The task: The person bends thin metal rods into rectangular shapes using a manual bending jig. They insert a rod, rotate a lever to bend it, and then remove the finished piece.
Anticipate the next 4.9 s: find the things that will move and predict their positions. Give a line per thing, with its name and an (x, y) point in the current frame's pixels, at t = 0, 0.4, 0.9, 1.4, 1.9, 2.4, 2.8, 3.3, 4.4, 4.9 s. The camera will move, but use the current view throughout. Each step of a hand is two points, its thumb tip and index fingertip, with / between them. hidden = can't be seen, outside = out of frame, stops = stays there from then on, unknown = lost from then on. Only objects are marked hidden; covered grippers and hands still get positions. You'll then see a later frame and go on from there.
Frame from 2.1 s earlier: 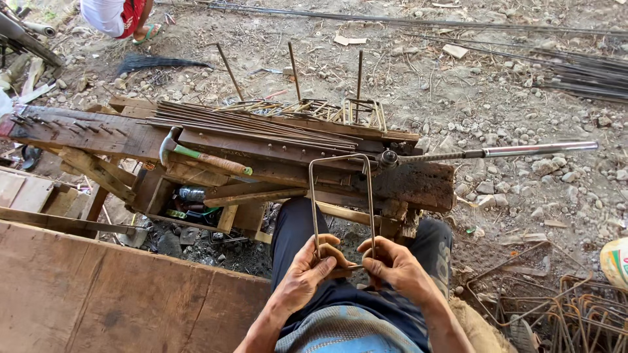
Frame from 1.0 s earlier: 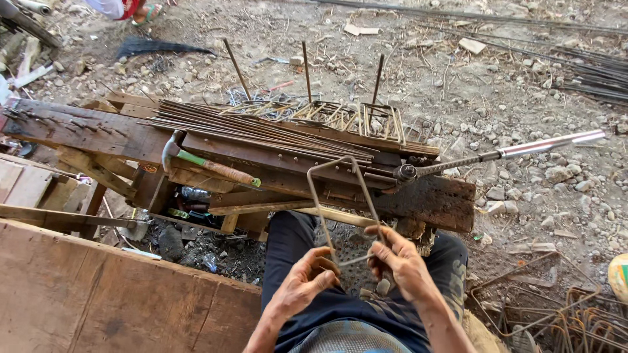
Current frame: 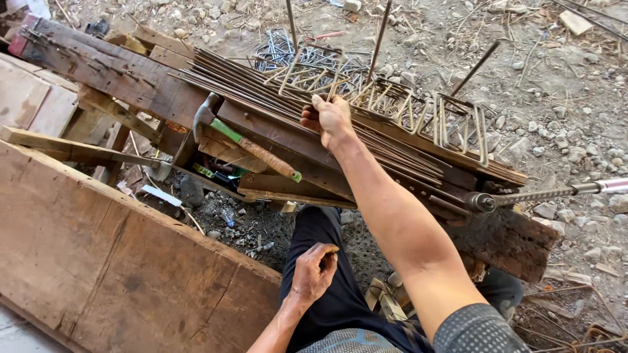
rectangular bent metal stirrup: (313, 75) (295, 79) (293, 78) (290, 79) (301, 49) (253, 58) (261, 62) hidden hidden hidden
thin metal rod: hidden hidden hidden hidden hidden hidden hidden hidden (341, 175) (380, 190)
left hand: (334, 254)/(339, 250) (331, 255)/(336, 252) (334, 254)/(338, 250) (333, 253)/(338, 249) (331, 252)/(334, 249) (327, 250)/(330, 247) (327, 250)/(331, 247) (339, 257)/(344, 252) (318, 166)/(323, 164) (324, 171)/(328, 165)
right hand: (315, 96)/(317, 99) (314, 83)/(326, 84) (302, 85)/(316, 90) (312, 85)/(315, 92) (323, 47)/(327, 52) (258, 68)/(260, 63) (337, 111)/(340, 114) (375, 149)/(381, 150) (481, 241)/(484, 238) (544, 260)/(551, 257)

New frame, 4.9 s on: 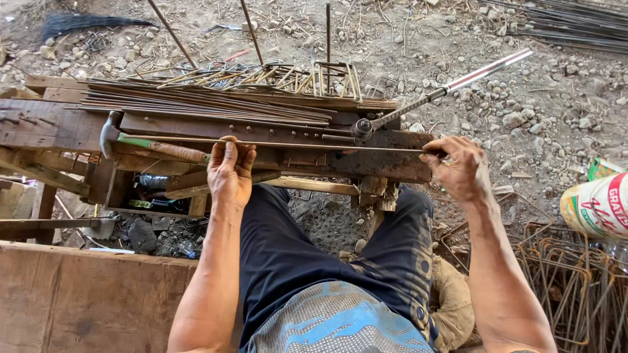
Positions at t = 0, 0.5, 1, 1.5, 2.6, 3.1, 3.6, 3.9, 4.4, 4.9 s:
thin metal rod: (280, 145) (271, 133) (259, 130) (255, 129) (248, 127) (246, 124) (240, 122) stops
long metal bending lever: (444, 91) (444, 91) (444, 91) (444, 91) (444, 91) (444, 91) (444, 91) (447, 94) (452, 109) (452, 109)
left hand: (230, 145)/(232, 140) (215, 131)/(212, 129) (226, 128)/(218, 115) (252, 132)/(251, 125) (259, 132)/(256, 129) (259, 131)/(258, 128) (260, 128)/(260, 125) stops
right hand: (421, 156)/(424, 151) (410, 146)/(413, 144) (391, 137)/(393, 138) (379, 141)/(378, 141) (373, 136)/(373, 140) (367, 138)/(369, 140) (421, 103)/(417, 93) (454, 109)/(443, 86) (463, 105)/(473, 108) (458, 108)/(473, 107)

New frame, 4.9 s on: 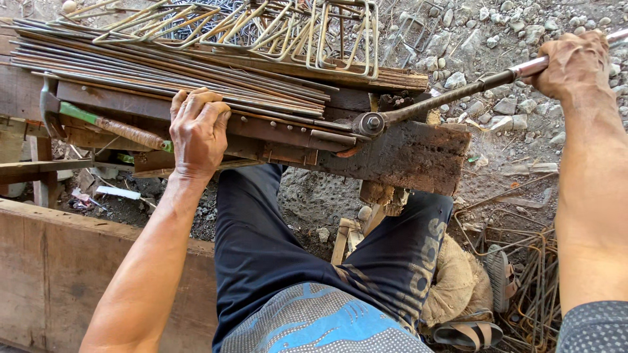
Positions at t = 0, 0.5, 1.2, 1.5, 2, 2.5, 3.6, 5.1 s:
thin metal rod: (201, 104) (202, 104) (204, 101) (200, 103) (200, 100) (197, 100) (203, 105) (264, 217)
long metal bending lever: (513, 74) (513, 73) (512, 76) (520, 81) (528, 186) (480, 266) (511, 86) (511, 86)
left hand: (229, 106)/(228, 109) (229, 106)/(228, 108) (229, 104)/(228, 110) (229, 106)/(225, 109) (232, 108)/(229, 104) (233, 106)/(231, 104) (238, 106)/(235, 95) (300, 117)/(310, 105)
right hand: (523, 74)/(546, 74) (525, 77)/(544, 73) (529, 73)/(545, 76) (543, 79)/(555, 93) (521, 183)/(555, 211) (471, 264)/(491, 290) (354, 150)/(369, 148) (301, 181)/(299, 161)

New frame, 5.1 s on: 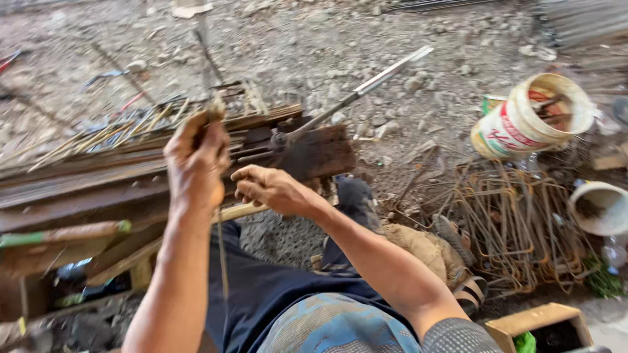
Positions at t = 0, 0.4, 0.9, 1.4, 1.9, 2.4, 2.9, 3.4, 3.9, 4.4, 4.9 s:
thin metal rod: (219, 206) (199, 95) (302, 111) (321, 122) (320, 138) (317, 137) (319, 137) (317, 139) (315, 138) (315, 138) (310, 139)
long metal bending lever: (357, 93) (357, 93) (357, 93) (357, 93) (357, 93) (357, 93) (357, 93) (357, 93) (357, 93) (357, 93) (337, 79)
left hand: (215, 124)/(218, 116) (197, 117)/(192, 108) (178, 219)/(177, 214) (152, 217)/(151, 211) (155, 190)/(157, 181) (178, 190)/(181, 171) (191, 196)/(182, 174) (188, 190)/(182, 172) (183, 183)/(183, 172) (196, 190)/(184, 172) (190, 184)/(180, 168)
right hand: (240, 186)/(233, 179) (276, 144)/(268, 136) (298, 112)/(299, 114) (320, 123)/(320, 127) (331, 140)/(330, 139) (330, 138)/(328, 136) (328, 137)/(329, 136) (320, 138)/(323, 137) (324, 138)/(326, 137) (325, 139)/(325, 137) (345, 99)/(326, 81)

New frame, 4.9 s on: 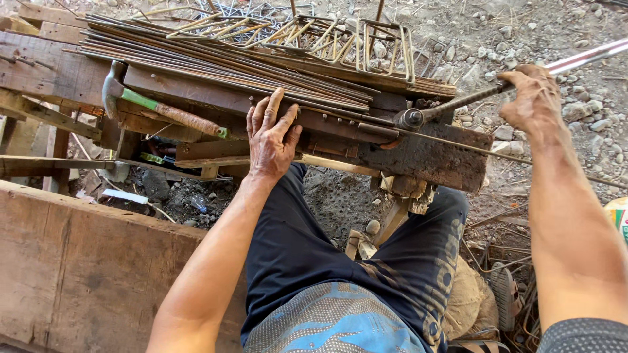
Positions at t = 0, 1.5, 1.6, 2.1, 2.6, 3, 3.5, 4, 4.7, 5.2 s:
thin metal rod: (449, 143) (405, 141) (408, 153) (415, 186) (411, 191) (384, 206) (378, 204) (380, 207) (388, 236) (440, 278)
long metal bending lever: (520, 81) (547, 137) (548, 160) (543, 170) (541, 176) (530, 225) (523, 232) (527, 216) (530, 208) (532, 200)
left hand: (300, 126)/(298, 105) (297, 127)/(296, 108) (295, 131)/(293, 105) (449, 316)/(447, 276) (454, 321)/(450, 317) (369, 314)/(375, 314) (347, 325)/(352, 326) (354, 329)/(364, 325) outside/(379, 349) outside
right hand: (509, 109)/(499, 75) (524, 137)/(549, 141) (520, 154)/(550, 172) (520, 163)/(560, 152) (517, 167)/(550, 164) (504, 207)/(529, 223) (498, 216)/(523, 234) (502, 203)/(525, 218) (508, 199)/(526, 212) (517, 194)/(528, 210)

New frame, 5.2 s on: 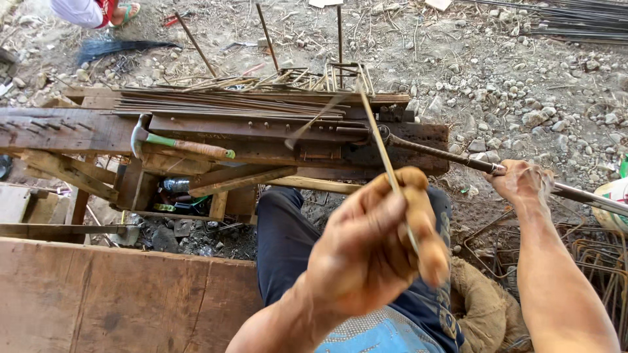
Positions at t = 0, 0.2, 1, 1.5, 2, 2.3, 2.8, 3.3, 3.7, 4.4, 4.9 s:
thin metal rod: (375, 132) (328, 95) (331, 103) (371, 121) (368, 127) (382, 115) (398, 148) (394, 148) (391, 132) (386, 130) (386, 134)
long metal bending lever: (496, 170) (498, 167) (452, 76) (452, 76) (452, 76) (452, 76) (452, 76) (452, 76) (452, 76) (452, 76) (460, 87)
left hand: (400, 204)/(425, 183) (415, 266)/(422, 237) (402, 253)/(402, 243) (353, 200)/(353, 190) (344, 189)/(346, 181) (277, 146)/(267, 131) (315, 185)/(329, 190) (324, 191)/(333, 195) (319, 179)/(320, 159) (322, 181)/(325, 158) (323, 186)/(321, 163)
right hand: (485, 171)/(499, 183) (485, 166)/(497, 181) (355, 170)/(337, 164) (377, 175)/(364, 168) (378, 184)/(364, 178) (427, 186)/(409, 189) (450, 172)/(443, 180) (433, 161)/(437, 170) (413, 134)/(426, 148) (412, 111)/(410, 118) (463, 104)/(457, 98)

